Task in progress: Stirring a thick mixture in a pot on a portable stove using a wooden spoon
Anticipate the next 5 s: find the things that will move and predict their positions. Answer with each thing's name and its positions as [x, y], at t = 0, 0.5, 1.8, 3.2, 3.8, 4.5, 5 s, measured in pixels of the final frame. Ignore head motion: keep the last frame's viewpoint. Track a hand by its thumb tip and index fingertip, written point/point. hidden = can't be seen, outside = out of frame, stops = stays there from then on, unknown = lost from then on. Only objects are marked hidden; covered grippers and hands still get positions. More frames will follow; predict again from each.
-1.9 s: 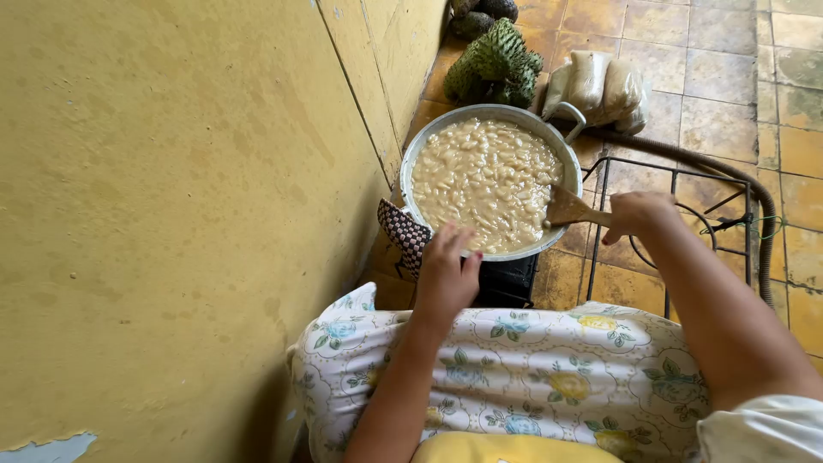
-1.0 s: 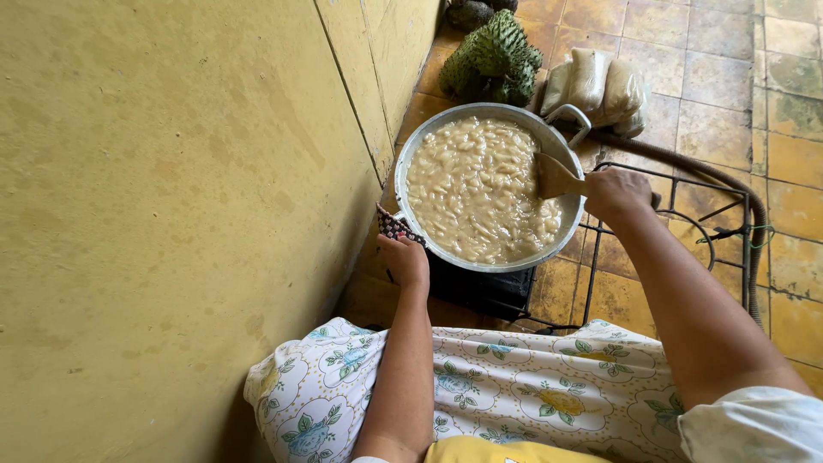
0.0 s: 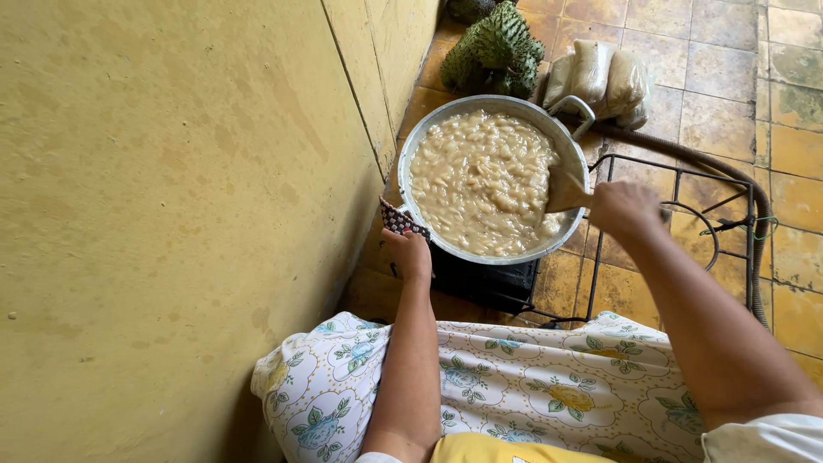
wooden spoon: [579, 197] [529, 184] [508, 215] [610, 160] [527, 181] [598, 170] [530, 193]
right hand: [607, 208]/[610, 214] [559, 199]/[558, 191] [508, 236]/[523, 230] [639, 166]/[650, 183] [557, 199]/[555, 190] [633, 186]/[631, 194] [552, 212]/[555, 212]

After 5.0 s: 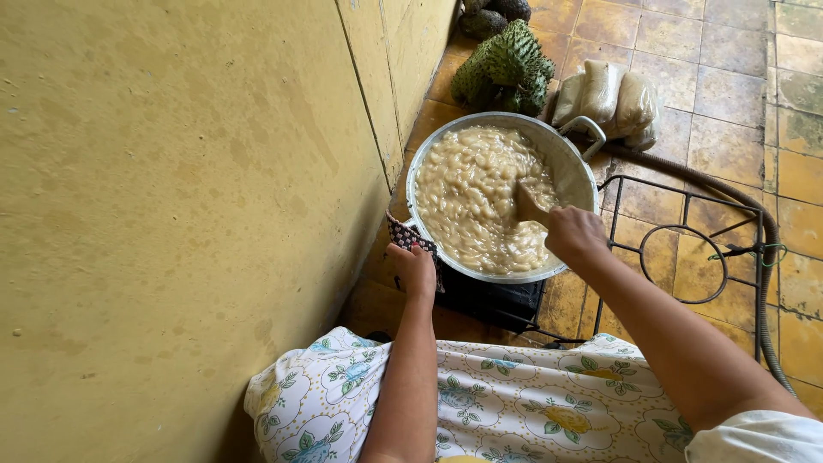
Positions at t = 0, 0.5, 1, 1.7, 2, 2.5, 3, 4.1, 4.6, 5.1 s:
wooden spoon: [538, 212] [567, 187] [577, 233] [514, 217] [531, 203] [540, 205] [607, 184] [607, 201] [536, 212] [559, 182]
right hand: [559, 232]/[563, 232] [603, 201]/[606, 203] [602, 246]/[613, 245] [522, 231]/[532, 250] [541, 218]/[540, 235] [568, 227]/[575, 235] [635, 191]/[634, 197] [639, 214]/[639, 212] [553, 235]/[558, 228] [593, 201]/[595, 195]

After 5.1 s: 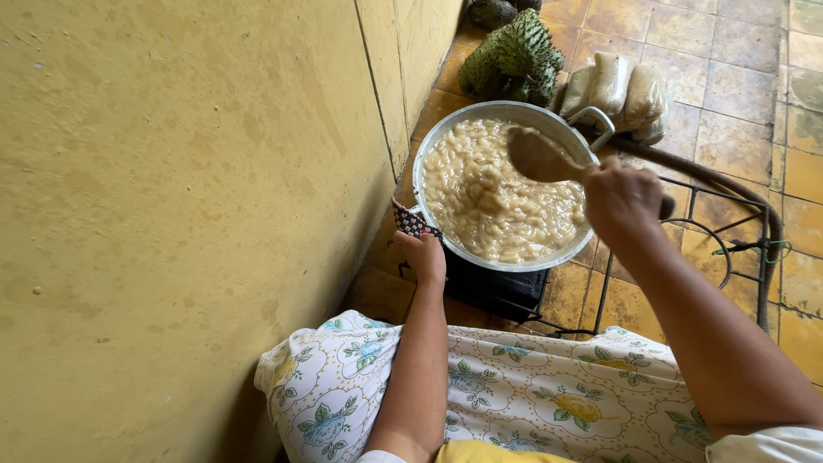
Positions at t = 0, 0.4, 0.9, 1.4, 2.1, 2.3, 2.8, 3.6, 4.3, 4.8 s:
wooden spoon: [568, 168] [599, 215] [525, 226] [523, 197] [581, 189] [621, 177] [564, 192] [627, 163] [530, 194] [618, 161]
right hand: [601, 189]/[604, 183] [639, 217]/[640, 237] [532, 242]/[549, 242] [536, 210]/[534, 224] [617, 199]/[626, 218] [656, 191]/[667, 207] [585, 207]/[579, 202] [659, 179]/[661, 174] [556, 214]/[555, 206] [654, 181]/[653, 177]

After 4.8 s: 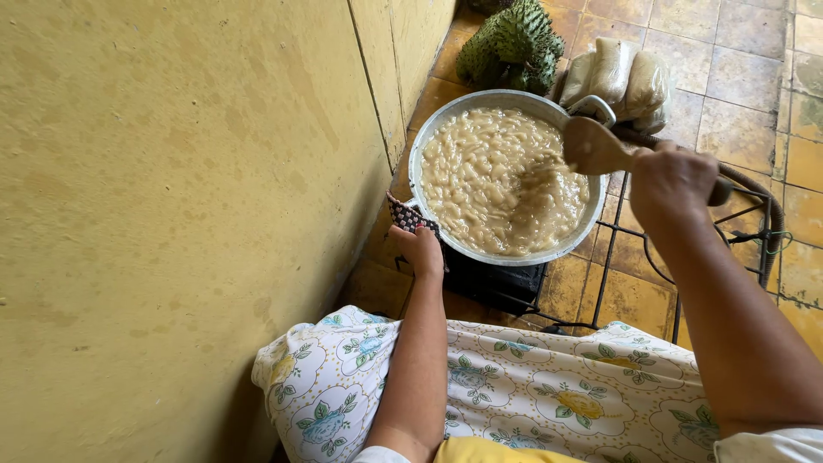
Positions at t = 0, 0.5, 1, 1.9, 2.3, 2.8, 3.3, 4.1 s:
wooden spoon: [617, 156] [564, 220] [509, 209] [539, 185] [625, 174] [561, 175] [571, 167] [533, 191]
right hand: [653, 177]/[652, 173] [593, 236]/[588, 233] [519, 225]/[525, 224] [559, 208]/[566, 222] [656, 192]/[677, 200] [579, 189]/[589, 191] [619, 179]/[612, 177] [564, 211]/[561, 207]

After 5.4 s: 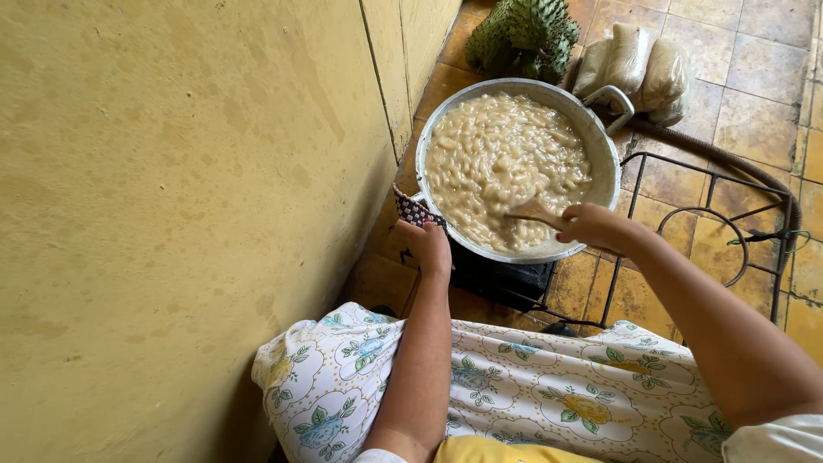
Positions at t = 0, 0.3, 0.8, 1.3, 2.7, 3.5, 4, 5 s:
wooden spoon: [547, 217] [520, 202] [566, 170] [585, 183] [605, 114] [632, 194] [632, 213] [612, 210]
left hand: [425, 224]/[401, 219] [423, 224]/[401, 218] [424, 227]/[401, 220] [424, 224]/[415, 222] [424, 220]/[416, 220] [426, 220]/[398, 210] [426, 218]/[401, 211] [426, 221]/[420, 218]
right hand: [560, 236]/[562, 226] [533, 218]/[535, 216] [583, 176]/[578, 178] [616, 199]/[616, 199] [655, 113]/[639, 104] [670, 213]/[673, 218] [675, 229]/[683, 240] [665, 218]/[666, 230]

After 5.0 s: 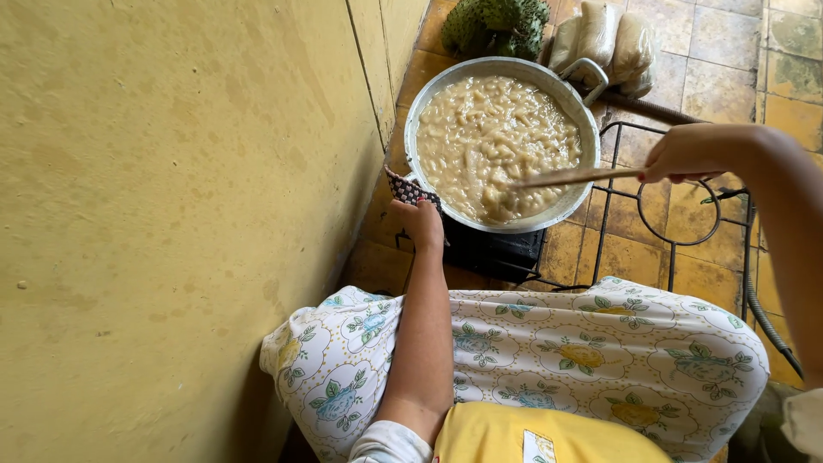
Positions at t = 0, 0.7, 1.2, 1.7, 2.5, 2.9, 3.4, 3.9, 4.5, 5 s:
wooden spoon: [598, 175] [576, 188] [515, 221] [537, 196] [482, 183] [457, 155] [573, 138] [602, 144] [545, 144] [595, 167]
left hand: [417, 204]/[410, 202] [416, 207]/[409, 206] [416, 207]/[399, 202] [414, 210]/[397, 202] [417, 210]/[399, 201] [415, 208]/[395, 201] [419, 211]/[413, 205] [416, 211]/[408, 204] [416, 212]/[391, 201] [415, 206]/[409, 204]
right hand: [650, 177]/[651, 189] [608, 196]/[610, 216] [545, 235]/[542, 242] [569, 207]/[559, 217] [497, 204]/[494, 217] [463, 166]/[458, 183] [594, 161]/[599, 177] [640, 147]/[630, 156] [588, 154]/[586, 147] [619, 174]/[634, 189]

